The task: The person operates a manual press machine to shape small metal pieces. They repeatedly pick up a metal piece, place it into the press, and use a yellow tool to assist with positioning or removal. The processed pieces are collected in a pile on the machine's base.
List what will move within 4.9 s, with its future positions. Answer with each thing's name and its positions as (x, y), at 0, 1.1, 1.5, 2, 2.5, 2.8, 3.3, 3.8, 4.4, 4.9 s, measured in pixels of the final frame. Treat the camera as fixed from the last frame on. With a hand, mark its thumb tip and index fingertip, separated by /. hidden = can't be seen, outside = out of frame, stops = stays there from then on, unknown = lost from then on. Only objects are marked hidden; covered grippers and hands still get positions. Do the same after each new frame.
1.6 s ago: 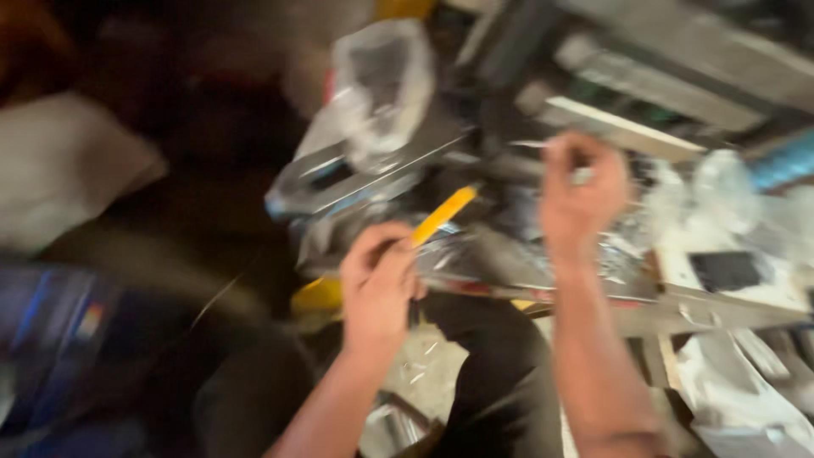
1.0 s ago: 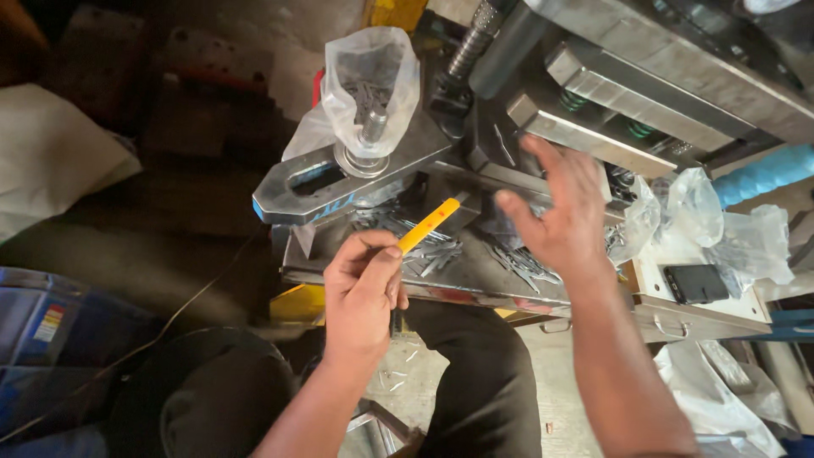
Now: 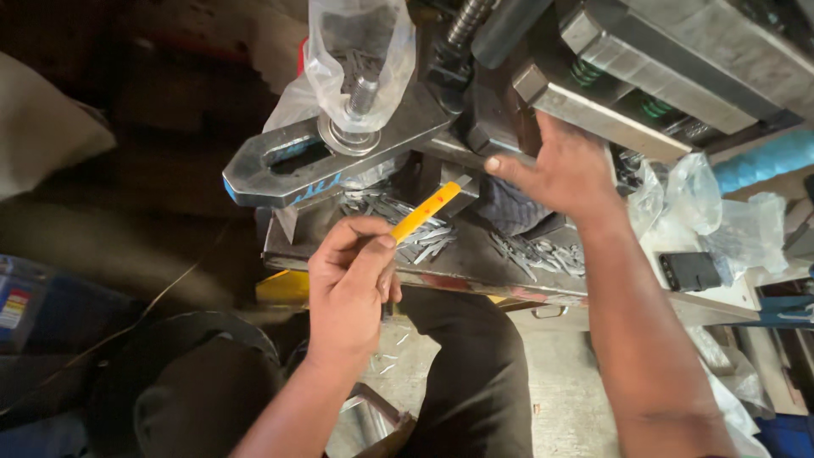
yellow utility knife: (420, 216) (403, 223) (406, 222) (409, 224) (413, 223) (414, 223) (413, 223) (418, 222) (394, 209) (400, 209)
left hand: (387, 239)/(392, 235) (369, 243)/(373, 238) (369, 246)/(371, 240) (374, 246)/(378, 240) (381, 244)/(384, 240) (382, 244)/(385, 240) (382, 245)/(387, 241) (385, 245)/(389, 240) (356, 239)/(359, 235) (380, 243)/(381, 235)
right hand: (493, 166)/(537, 88) (431, 260)/(466, 230) (434, 265)/(464, 221) (449, 258)/(469, 227) (417, 284)/(426, 256) (416, 276)/(427, 264) (416, 279)/(430, 267) (419, 270)/(426, 257) (473, 266)/(478, 259) (415, 263)/(423, 250)

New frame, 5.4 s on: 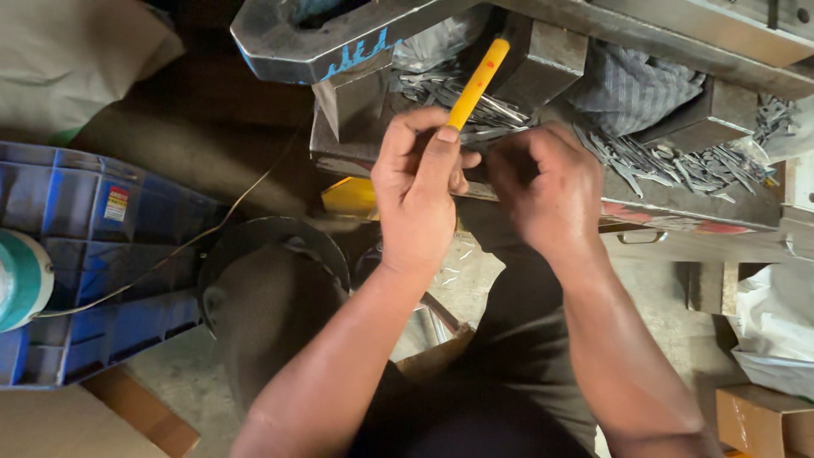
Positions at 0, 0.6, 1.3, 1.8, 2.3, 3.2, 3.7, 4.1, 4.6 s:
yellow utility knife: (473, 92) (459, 79) (427, 73) (387, 91) (346, 90) (360, 68) (369, 73) (370, 74) (367, 87)
left hand: (447, 133)/(448, 120) (423, 126)/(426, 122) (386, 113)/(393, 113) (324, 177)/(327, 165) (299, 190)/(303, 152) (302, 172)/(319, 151) (317, 177)/(327, 154) (312, 177)/(322, 154) (293, 183)/(293, 170)
right hand: (496, 162)/(507, 152) (687, 186)/(693, 187) (695, 173)/(708, 170) (452, 175)/(461, 151) (462, 180)/(460, 147) (459, 166)/(462, 153) (446, 173)/(452, 150) (453, 163)/(459, 151) (599, 156)/(612, 159)

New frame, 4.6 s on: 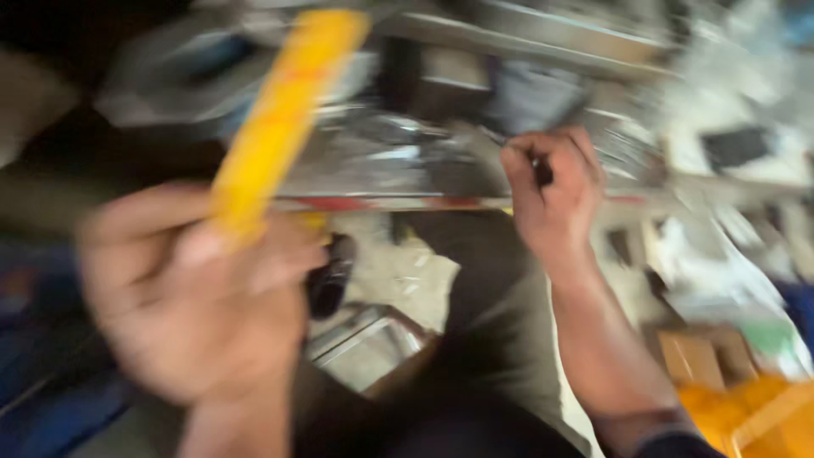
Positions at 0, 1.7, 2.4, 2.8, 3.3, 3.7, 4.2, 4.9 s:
yellow utility knife: (277, 125) hidden hidden (406, 106) (380, 122) (399, 128) (411, 135) (397, 135)
small flat metal strip: (496, 136) hidden hidden hidden outside hidden hidden outside
left hand: (215, 233)/(214, 219) (404, 125)/(402, 119) unknown

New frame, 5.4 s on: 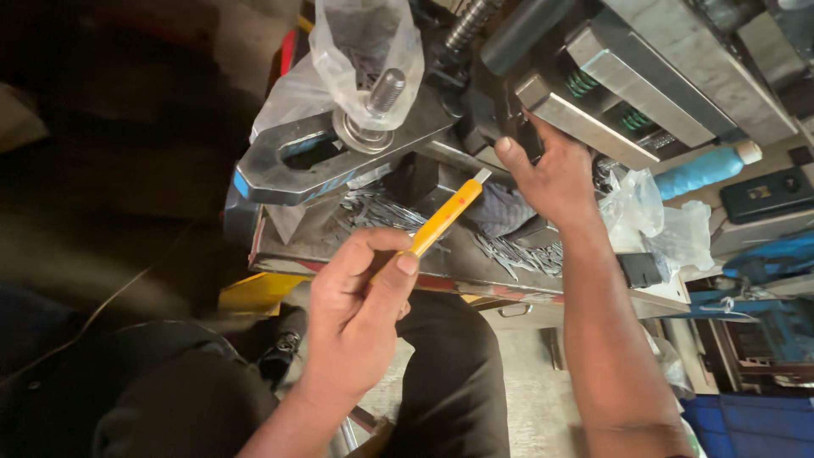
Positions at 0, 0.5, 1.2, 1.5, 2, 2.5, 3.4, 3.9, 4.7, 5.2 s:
yellow utility knife: (441, 220) (437, 222) (440, 222) (440, 224) (429, 224) (412, 219) (519, 148) (495, 142) (520, 163) (437, 230)
left hand: (408, 260)/(411, 252) (407, 260)/(413, 252) (409, 263)/(413, 252) (407, 264)/(411, 253) (396, 265)/(400, 253) (378, 249)/(383, 241) (499, 153)/(506, 150) (475, 145)/(480, 140) (492, 168)/(497, 166) (401, 249)/(404, 246)
right hand: (496, 145)/(520, 104) (511, 150)/(524, 107) (506, 160)/(527, 101) (505, 160)/(526, 119) (494, 167)/(542, 105) (482, 177)/(523, 103) (463, 272)/(465, 258) (466, 280)/(468, 262) (471, 282)/(473, 267) (532, 242)/(561, 208)

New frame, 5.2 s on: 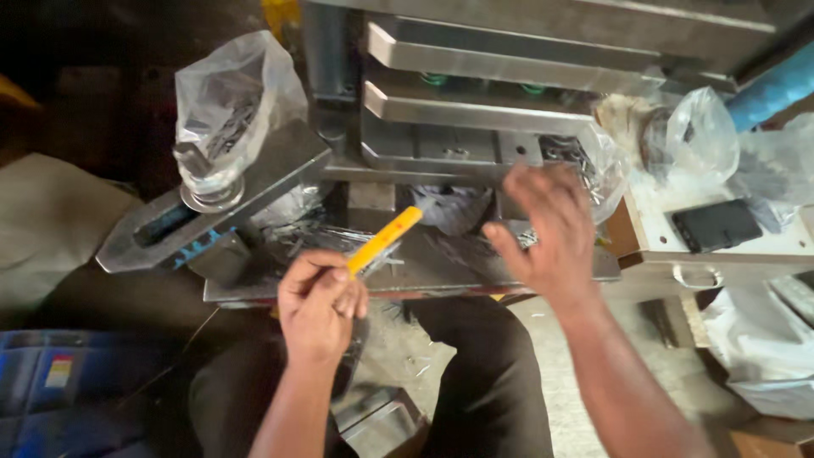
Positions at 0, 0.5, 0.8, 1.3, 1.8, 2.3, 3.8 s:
yellow utility knife: (379, 243) (375, 251) (372, 255) (368, 264) (369, 259) (368, 263) (379, 260)

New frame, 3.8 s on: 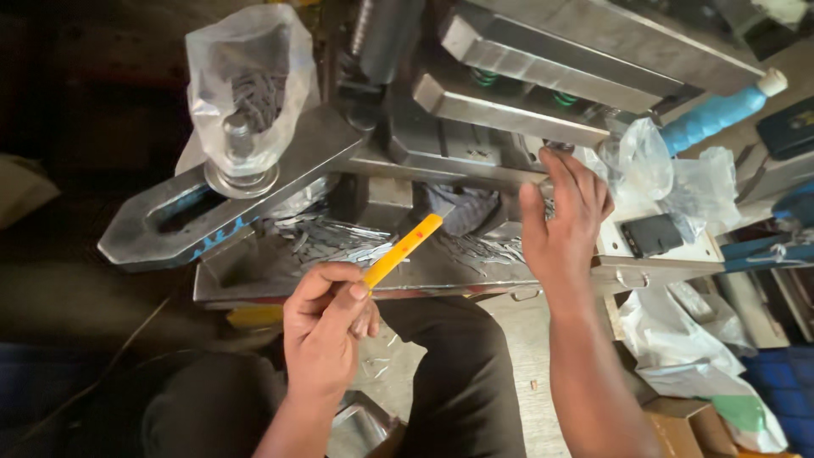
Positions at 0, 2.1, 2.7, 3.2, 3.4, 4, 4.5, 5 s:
yellow utility knife: (397, 256) (405, 259) (359, 269) (375, 272) (363, 271) (357, 279) (358, 281) (365, 279)
left hand: (357, 287)/(361, 281) (380, 314)/(373, 300) (308, 314)/(313, 311) (330, 314)/(335, 304) (318, 313)/(323, 301) (310, 322)/(318, 312) (313, 323)/(320, 311) (319, 320)/(326, 310)
right hand: (521, 183)/(542, 149) (492, 141)/(517, 95) (502, 276)/(507, 270) (483, 272)/(490, 270) (525, 248)/(535, 244) (478, 153)/(505, 104) (480, 149)/(498, 102) (477, 162)/(520, 107)

